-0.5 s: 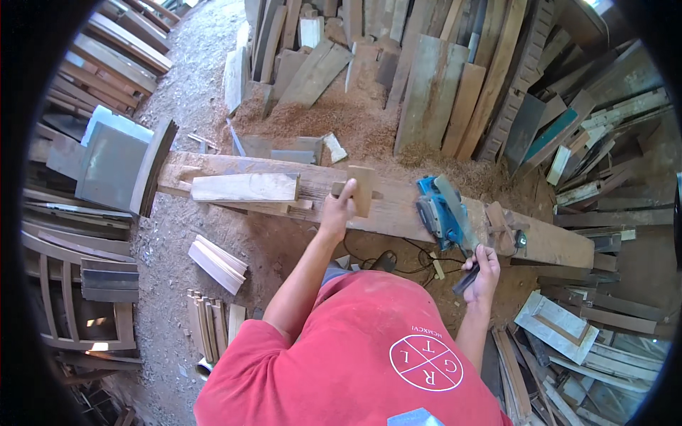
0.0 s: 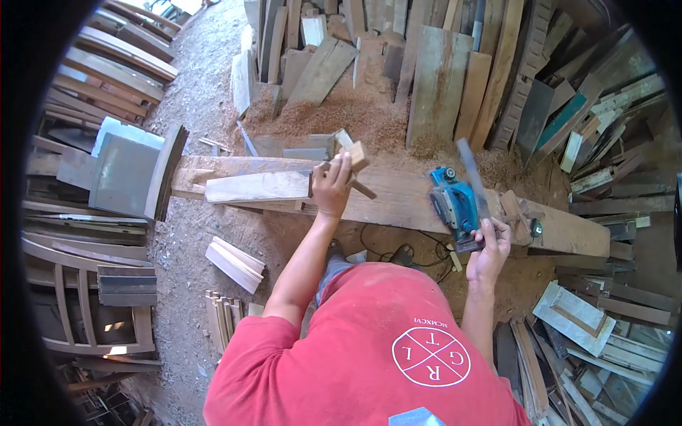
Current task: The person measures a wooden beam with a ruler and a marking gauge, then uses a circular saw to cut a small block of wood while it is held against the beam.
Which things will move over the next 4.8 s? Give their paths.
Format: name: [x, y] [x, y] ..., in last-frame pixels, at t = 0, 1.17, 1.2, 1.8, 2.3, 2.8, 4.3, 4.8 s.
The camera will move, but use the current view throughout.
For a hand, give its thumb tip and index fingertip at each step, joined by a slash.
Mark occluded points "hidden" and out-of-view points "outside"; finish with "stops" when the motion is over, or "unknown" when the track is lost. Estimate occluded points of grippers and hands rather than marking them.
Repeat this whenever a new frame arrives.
wooden marking gauge: [352, 163] [355, 174] [351, 181] [376, 179] [364, 190] [341, 181] [275, 185] [259, 188]
steel try square ruler with black handle: [478, 197] [497, 187] [495, 188] [458, 159] [366, 145] [333, 136] [259, 135] [252, 135]
left hand: [352, 171]/[349, 156] [355, 193]/[364, 176] [353, 194]/[361, 178] [360, 167]/[379, 166] [348, 177]/[373, 182] [317, 166]/[338, 165] [261, 178]/[277, 175] [246, 179]/[262, 177]
right hand: [486, 221]/[489, 221] [502, 218]/[505, 220] [500, 217]/[503, 219] [458, 197]/[460, 178] [370, 212]/[382, 196] [360, 198]/[361, 195] [275, 211]/[274, 193] [268, 212]/[269, 194]

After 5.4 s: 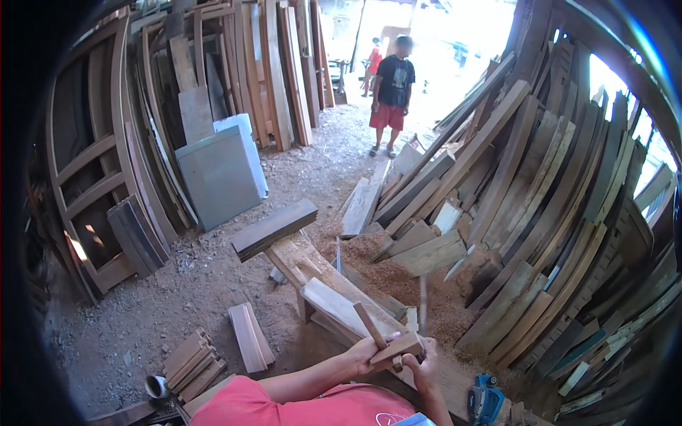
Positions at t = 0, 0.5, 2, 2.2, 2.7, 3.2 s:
wooden marking gauge: [394, 348] [391, 351] [440, 297] [458, 311] [464, 316] [456, 319]
steel try square ruler with black handle: [423, 311] [404, 313] [492, 330] [500, 331] [499, 331] [493, 340]
left hand: [392, 334]/[404, 340] [384, 327]/[392, 338] [438, 316]/[446, 296] [455, 326]/[460, 303] [464, 330]/[464, 304] [454, 332]/[457, 310]
right hand: [404, 356]/[410, 341] [397, 355]/[402, 337] [520, 339]/[516, 334] [527, 336]/[524, 331] [525, 335]/[524, 328] [517, 345]/[517, 339]

